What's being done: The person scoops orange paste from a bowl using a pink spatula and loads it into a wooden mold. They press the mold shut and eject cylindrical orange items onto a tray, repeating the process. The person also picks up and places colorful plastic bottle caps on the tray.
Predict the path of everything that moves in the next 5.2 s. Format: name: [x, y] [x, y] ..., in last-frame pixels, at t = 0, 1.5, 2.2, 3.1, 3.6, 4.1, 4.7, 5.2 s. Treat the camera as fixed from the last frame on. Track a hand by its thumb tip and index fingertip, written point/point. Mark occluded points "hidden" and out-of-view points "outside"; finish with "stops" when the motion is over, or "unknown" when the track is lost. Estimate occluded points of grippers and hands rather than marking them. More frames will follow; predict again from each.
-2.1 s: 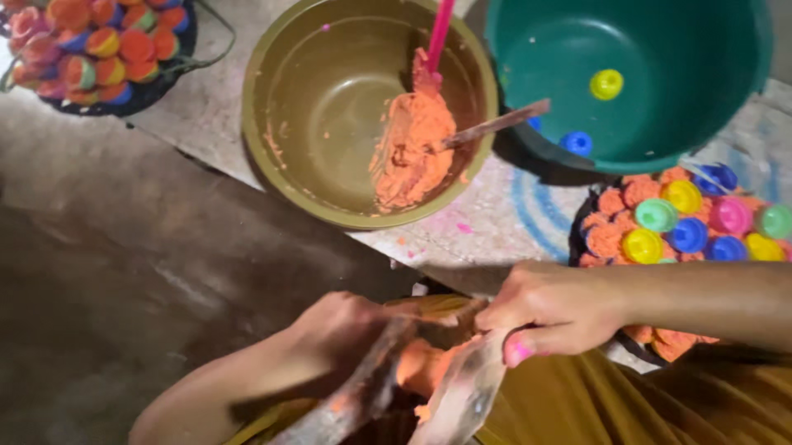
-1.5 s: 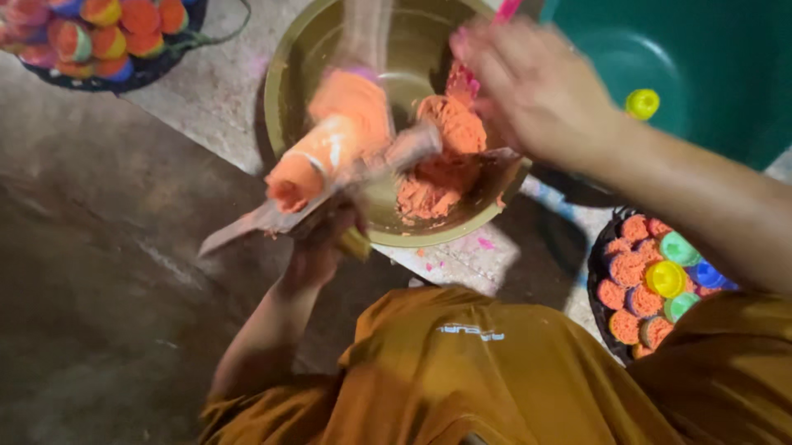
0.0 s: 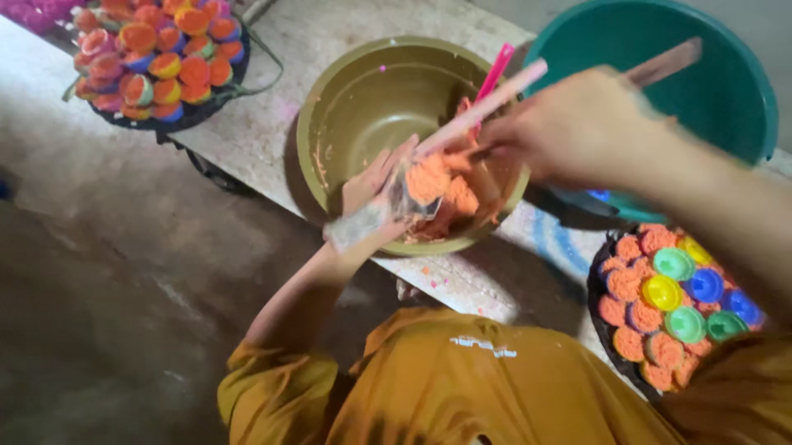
wooden mold base with tube: [408, 198] [409, 157] [428, 175] [454, 229] [449, 230] [411, 191] [418, 184] [366, 132]
wooden mold plunger: [464, 127] [418, 64] [488, 96] [505, 155] [512, 148] [459, 128] [464, 120] [376, 63]
flat wooden stick: [582, 105] [471, 180] [589, 143] [594, 230] [609, 237] [589, 227] [566, 207] [453, 203]
left hand: [428, 203]/[408, 147] [430, 149]/[359, 87] [440, 189]/[424, 139] [441, 198]/[447, 145] [444, 197]/[448, 144] [428, 199]/[412, 145] [419, 179]/[407, 137] [386, 130]/[352, 82]
right hand: [515, 167]/[504, 150] [486, 203]/[480, 175] [495, 183]/[510, 174] [513, 248]/[504, 214] [502, 256]/[497, 208] [580, 257]/[541, 212] [513, 221]/[503, 200] [470, 212]/[461, 191]

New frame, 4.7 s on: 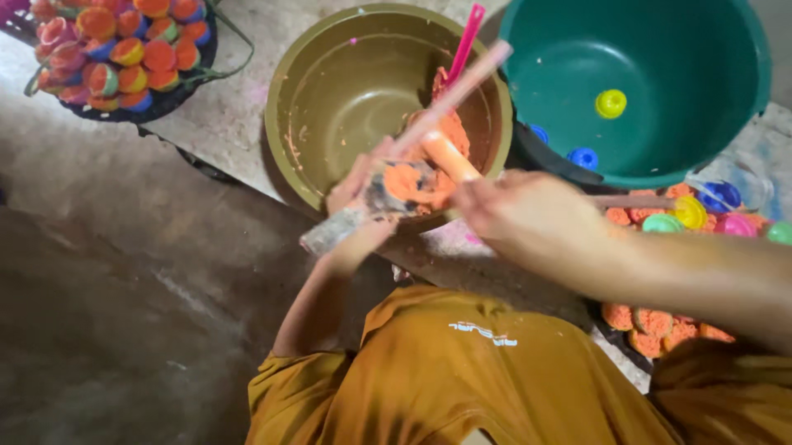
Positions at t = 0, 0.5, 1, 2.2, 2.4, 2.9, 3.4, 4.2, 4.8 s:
wooden mold base with tube: [394, 189] [338, 142] [345, 117] outside outside outside outside outside outside
wooden mold plunger: [433, 121] [340, 72] [337, 44] outside outside outside outside outside outside
flat wooden stick: [538, 200] [432, 204] [431, 141] [574, 165] stops
left hand: [395, 184]/[378, 144] [358, 138]/[318, 93] [377, 122]/[351, 89] outside outside outside [791, 194]/outside outside outside
right hand: [486, 219]/[474, 199] [449, 212]/[438, 192] [442, 187]/[434, 168] outside outside outside outside outside outside

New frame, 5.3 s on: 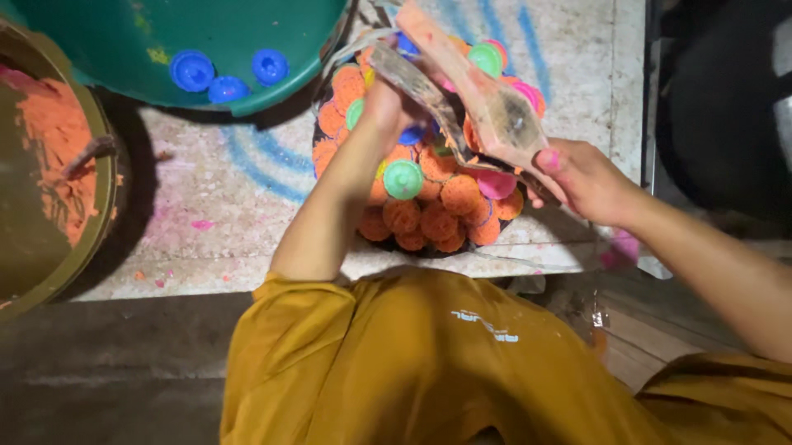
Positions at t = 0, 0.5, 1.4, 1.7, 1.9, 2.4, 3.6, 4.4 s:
wooden mold base with tube: [454, 130] [492, 124] [457, 115] [467, 119] [456, 110] [467, 113] [473, 360] outside
wooden mold plunger: [505, 121] [540, 104] [495, 102] [504, 103] [491, 95] [503, 98] [524, 322] outside
left hand: [391, 46]/[437, 65] [434, 151]/[430, 92] [385, 1]/[406, 28] [394, 10]/[411, 33] [389, 1]/[407, 25] [395, 3]/[411, 25] [526, 353]/[558, 325] outside
right hand: [545, 152]/[530, 183] [585, 149]/[536, 175] [525, 122]/[529, 162] [537, 118]/[540, 161] [524, 115]/[531, 155] [529, 110]/[538, 151] [591, 370]/[597, 291] outside

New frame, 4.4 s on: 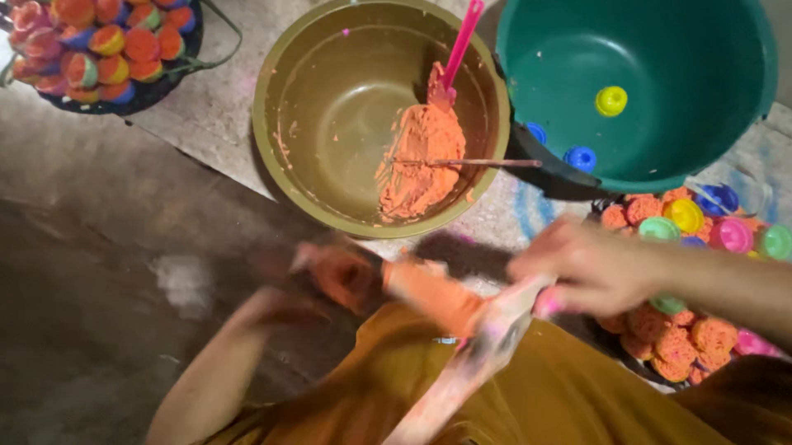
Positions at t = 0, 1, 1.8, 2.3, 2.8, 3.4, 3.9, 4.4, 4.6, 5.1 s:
wooden mold base with tube: [340, 274] [296, 214] [286, 222] [286, 207] [227, 197] [233, 147] [254, 133] [271, 164] stops
wooden mold plunger: [485, 328] [294, 123] [272, 129] [279, 113] [195, 107] [244, 57] [275, 51] [285, 75] [286, 75] [292, 83]
pink spatula: [457, 56] [505, 66] [507, 72] [505, 70] [464, 43] [456, 61] [446, 102] [427, 84] [408, 120] [411, 124]
flat wooden stick: [470, 163] [470, 163] [505, 135] [460, 99] stops
left hand: [455, 327]/[470, 310] [334, 200]/[324, 179] [330, 210]/[327, 191] [322, 190]/[289, 167] [272, 167]/[241, 152] [277, 138]/[269, 124] [298, 139]/[277, 128] [316, 167]/[304, 141] [314, 161]/[302, 144] [315, 157]/[299, 138]
right hand: [530, 310]/[543, 287] [477, 87]/[487, 75] [489, 154]/[489, 145] [486, 111]/[493, 89] [455, 56]/[445, 41] [458, 79]/[465, 80] [438, 131]/[423, 120] [419, 117]/[414, 115] [404, 124]/[385, 118] [411, 151]/[392, 151]

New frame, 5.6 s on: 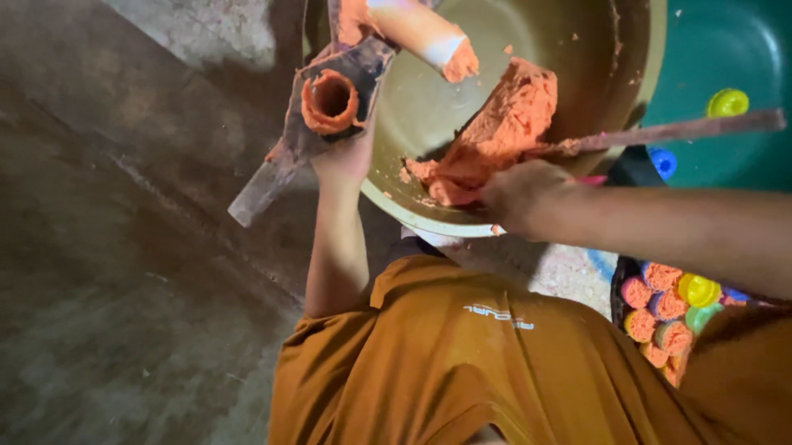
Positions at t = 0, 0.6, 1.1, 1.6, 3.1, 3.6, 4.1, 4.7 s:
wooden mold base with tube: [330, 101] [332, 58] [428, 86] [375, 35] [370, 37] [405, 59] [407, 30] [435, 29]
wooden mold plunger: [377, 15] outside outside outside outside outside outside outside
pink spatula: [520, 188] [626, 116] [641, 105] [560, 154] [712, 146] stops
flat wooden stick: [656, 133] [656, 133] [656, 133] [656, 133] [706, 116] [588, 99] [625, 50] [563, 75]
left hand: [371, 112]/[349, 88] [368, 70]/[345, 42] [474, 86]/[465, 66] [408, 60]/[404, 51] [403, 50]/[392, 26] [453, 63]/[439, 22] [445, 28]/outside [450, 41]/outside
right hand: [500, 212]/[511, 214] [611, 133]/[601, 52] [567, 104]/[560, 18] [548, 163]/[533, 115] [715, 151]/[688, 134] [565, 113]/[524, 117] [566, 87]/[569, 33] [534, 97]/[532, 69]

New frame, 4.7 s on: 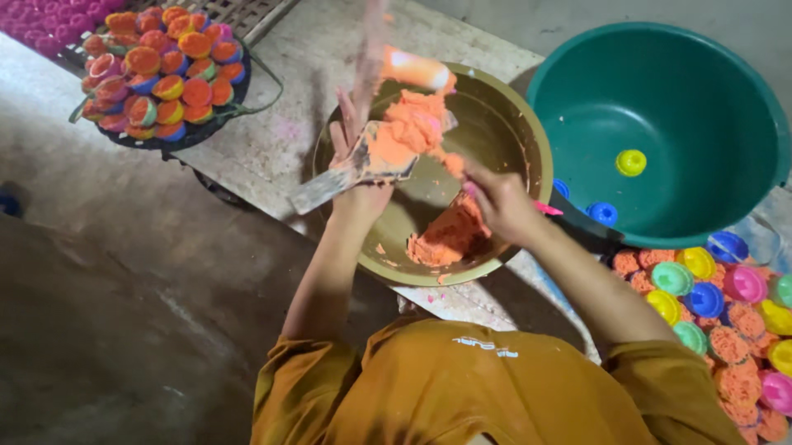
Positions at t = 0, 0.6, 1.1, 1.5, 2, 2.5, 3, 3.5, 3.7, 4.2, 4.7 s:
wooden mold base with tube: [384, 155] [399, 189] [369, 207] [370, 215] [366, 210] [380, 209] [368, 168] [407, 170] [389, 154] [398, 171] [337, 154]
wooden mold plunger: [381, 62] [444, 122] [427, 135] [418, 153] [405, 145] [426, 142] [389, 92] [409, 82] [398, 85] [383, 57] [334, 70]
flat wooden stick: [460, 171] [509, 166] [566, 159] [578, 206] [581, 205] [560, 207] [426, 220] [461, 205] [438, 225] [514, 157] [512, 203]
left hand: [397, 160]/[379, 125] [422, 199]/[399, 145] [388, 208]/[390, 172] [388, 197]/[396, 178] [386, 191]/[384, 160] [403, 202]/[391, 165] [395, 145]/[369, 108] [416, 164]/[398, 117] [403, 149]/[370, 106] [402, 171]/[390, 141] [379, 173]/[372, 147]
right hand: [469, 189]/[463, 170] [464, 193]/[460, 187] [517, 195]/[511, 183] [516, 230]/[512, 214] [553, 225]/[522, 206] [492, 221]/[475, 200] [457, 242]/[443, 222] [471, 220]/[463, 198] [465, 234]/[453, 212] [533, 174]/[515, 158] [513, 213]/[507, 193]

